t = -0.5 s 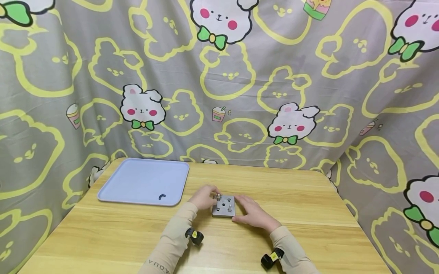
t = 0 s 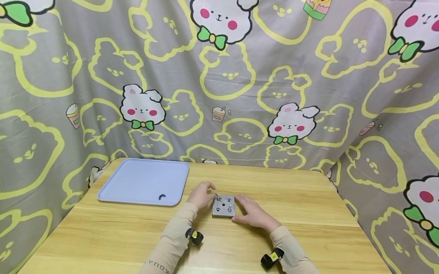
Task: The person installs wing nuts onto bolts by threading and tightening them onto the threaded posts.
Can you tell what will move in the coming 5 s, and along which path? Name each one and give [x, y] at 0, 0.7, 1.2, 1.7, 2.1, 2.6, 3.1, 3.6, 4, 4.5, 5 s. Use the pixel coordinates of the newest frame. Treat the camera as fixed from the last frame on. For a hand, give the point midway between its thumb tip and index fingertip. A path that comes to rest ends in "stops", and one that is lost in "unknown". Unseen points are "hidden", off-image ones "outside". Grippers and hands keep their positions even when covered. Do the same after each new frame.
left hand: [216, 194] [219, 200] [215, 197] [218, 201] [215, 197] [218, 201] [215, 197] [220, 202] [216, 197] [216, 201] [216, 196]

